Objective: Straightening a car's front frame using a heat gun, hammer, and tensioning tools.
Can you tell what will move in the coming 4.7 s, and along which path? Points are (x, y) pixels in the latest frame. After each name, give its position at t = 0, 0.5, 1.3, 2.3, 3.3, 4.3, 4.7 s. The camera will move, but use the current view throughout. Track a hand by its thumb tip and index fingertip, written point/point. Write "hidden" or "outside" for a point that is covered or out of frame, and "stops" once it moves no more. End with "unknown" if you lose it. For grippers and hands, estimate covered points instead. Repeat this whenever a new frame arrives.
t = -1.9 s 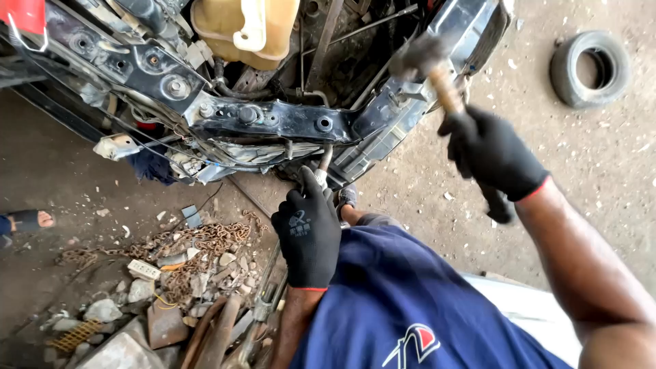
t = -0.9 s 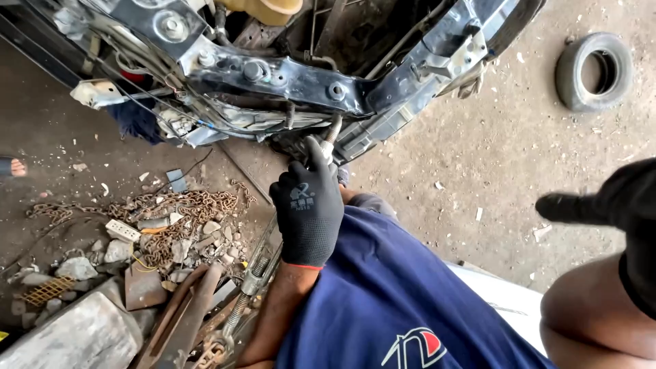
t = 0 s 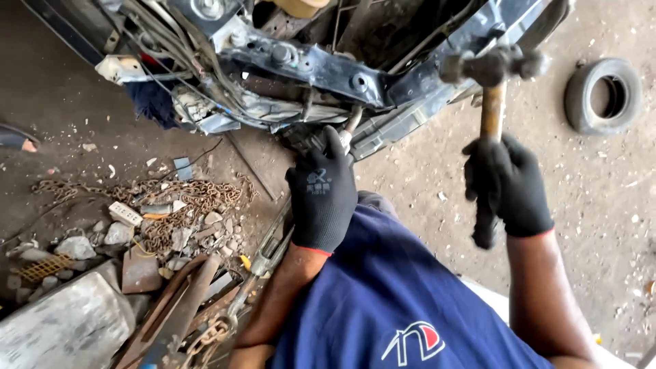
ball-peen hammer with wooden handle: (492, 113) (505, 122) (404, 176) (336, 114) (337, 114) (291, 98) (318, 87)
left hand: (348, 160)/(327, 127) (361, 164)/(328, 132) (346, 214)/(313, 191) (351, 213)/(312, 193) (357, 218)/(316, 194) (357, 214)/(298, 181) (356, 225)/(297, 200)
right hand: (489, 146)/(471, 157) (495, 156)/(481, 150) (407, 200)/(401, 202) (336, 138)/(330, 146) (334, 133)/(326, 135) (295, 127)/(289, 134) (319, 105)/(311, 107)

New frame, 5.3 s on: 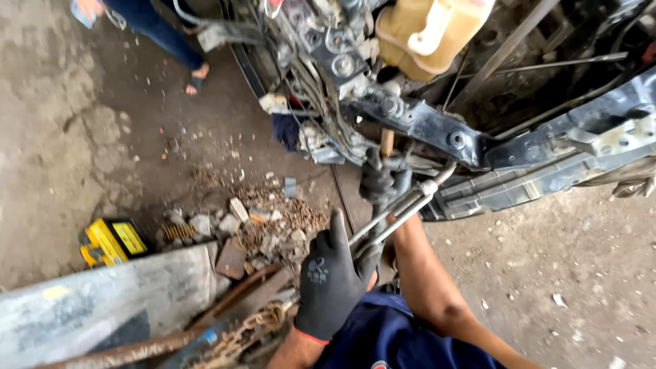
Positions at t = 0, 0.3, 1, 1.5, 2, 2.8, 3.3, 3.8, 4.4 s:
ball-peen hammer with wooden handle: (386, 142) (387, 139) (478, 261) (362, 180) (352, 124) (333, 150) (258, 248) (205, 274) (213, 273)
left hand: (375, 247)/(330, 208) (376, 245)/(344, 217) (379, 247)/(350, 223) (347, 260)/(323, 231) (327, 269)/(312, 237) (305, 271)/(303, 250) (310, 271)/(305, 256) (316, 255)/(307, 245) (306, 270)/(302, 247)
right hand: (385, 147)/(381, 152) (379, 152)/(374, 156) (475, 303)/(481, 304) (346, 223)/(350, 201) (333, 151)/(344, 136) (342, 171)/(324, 179) (257, 252)/(263, 224) (208, 268)/(224, 237) (210, 289)/(229, 250)

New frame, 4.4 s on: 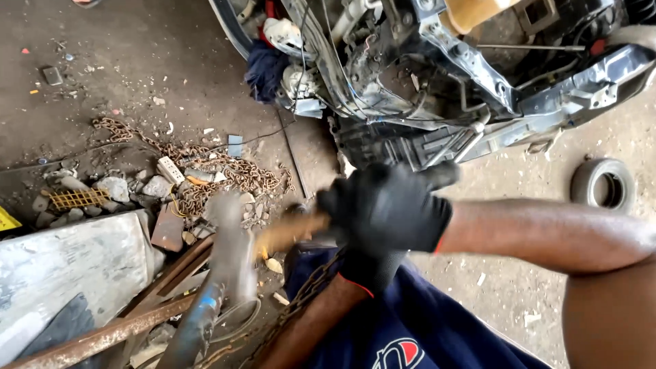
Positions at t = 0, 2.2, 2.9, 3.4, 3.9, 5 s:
ball-peen hammer with wooden handle: (290, 232) hidden hidden outside outside hidden
red heat gun: hidden hidden hidden (615, 16) (651, 75) (403, 83)
left hand: (392, 219)/(384, 196) (460, 179)/(446, 153) (499, 169)/(472, 135) (554, 124)/(539, 51) (579, 159)/(577, 85) (421, 236)/(410, 193)

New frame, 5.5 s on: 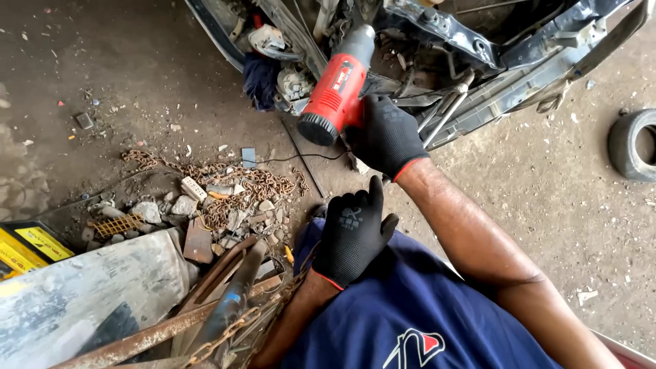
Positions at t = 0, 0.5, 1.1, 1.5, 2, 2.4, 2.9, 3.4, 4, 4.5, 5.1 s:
red heat gun: (338, 90) (337, 93) (398, 89) (380, 69) (318, 114) (240, 170) (108, 285) (97, 336) (312, 112) (345, 98) (368, 93)
left hand: (394, 216)/(374, 177) (393, 216)/(370, 175) (403, 206)/(377, 170) (389, 300)/(378, 252) (345, 202)/(292, 172) (279, 242)/(244, 216) (232, 303)/(176, 286) (252, 322)/(201, 315) (319, 204)/(296, 177) (345, 185)/(337, 159) (344, 164)/(330, 124)
right hand: (347, 133)/(364, 113) (350, 134)/(362, 102) (378, 70)/(366, 62) (395, 58)/(370, 55) (314, 178)/(293, 147) (323, 206)/(302, 175) (343, 152)/(340, 138) (344, 143)/(340, 131) (360, 160)/(355, 140) (380, 167)/(346, 131) (394, 102)/(364, 98)

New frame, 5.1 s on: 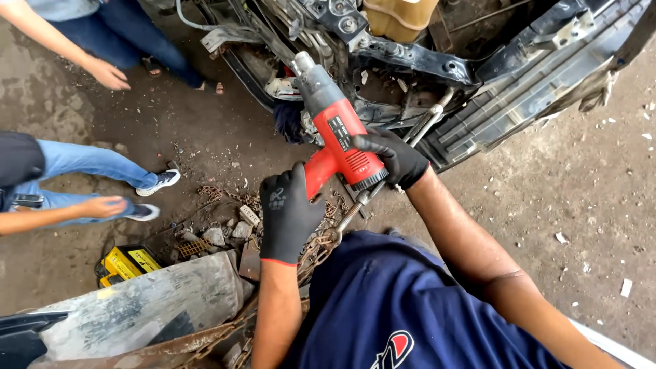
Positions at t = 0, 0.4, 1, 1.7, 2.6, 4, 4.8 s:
red heat gun: (337, 131) (344, 134) (304, 121) (286, 116) (302, 119) (292, 120) (282, 116)
left hand: (320, 195)/(300, 162) (335, 165)/(325, 133) (317, 165)/(314, 156) (308, 161)/(306, 144) (317, 161)/(313, 146) (309, 161)/(309, 140) (302, 152)/(294, 136)
right hand: (359, 138)/(343, 134) (356, 135)/(341, 137) (363, 147)/(364, 132) stops

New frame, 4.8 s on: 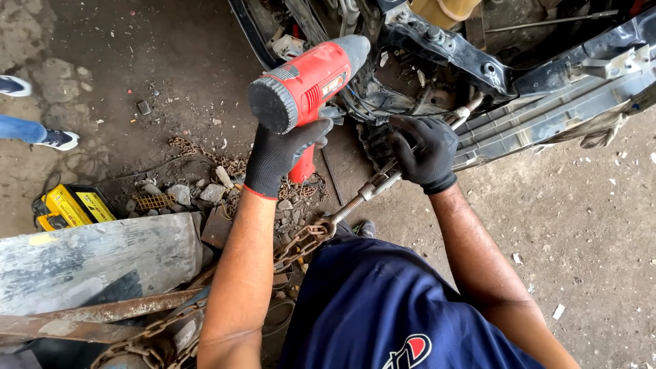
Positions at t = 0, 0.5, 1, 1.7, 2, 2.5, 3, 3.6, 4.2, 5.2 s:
red heat gun: (310, 82) (300, 78) (294, 74) (301, 73) (301, 72) (305, 72) (304, 73) (305, 74) (306, 79) (304, 73)
left hand: (325, 127)/(316, 107) (310, 118)/(305, 100) (307, 113)/(304, 99) (315, 114)/(309, 104) (313, 113)/(307, 98) (316, 113)/(312, 100) stops

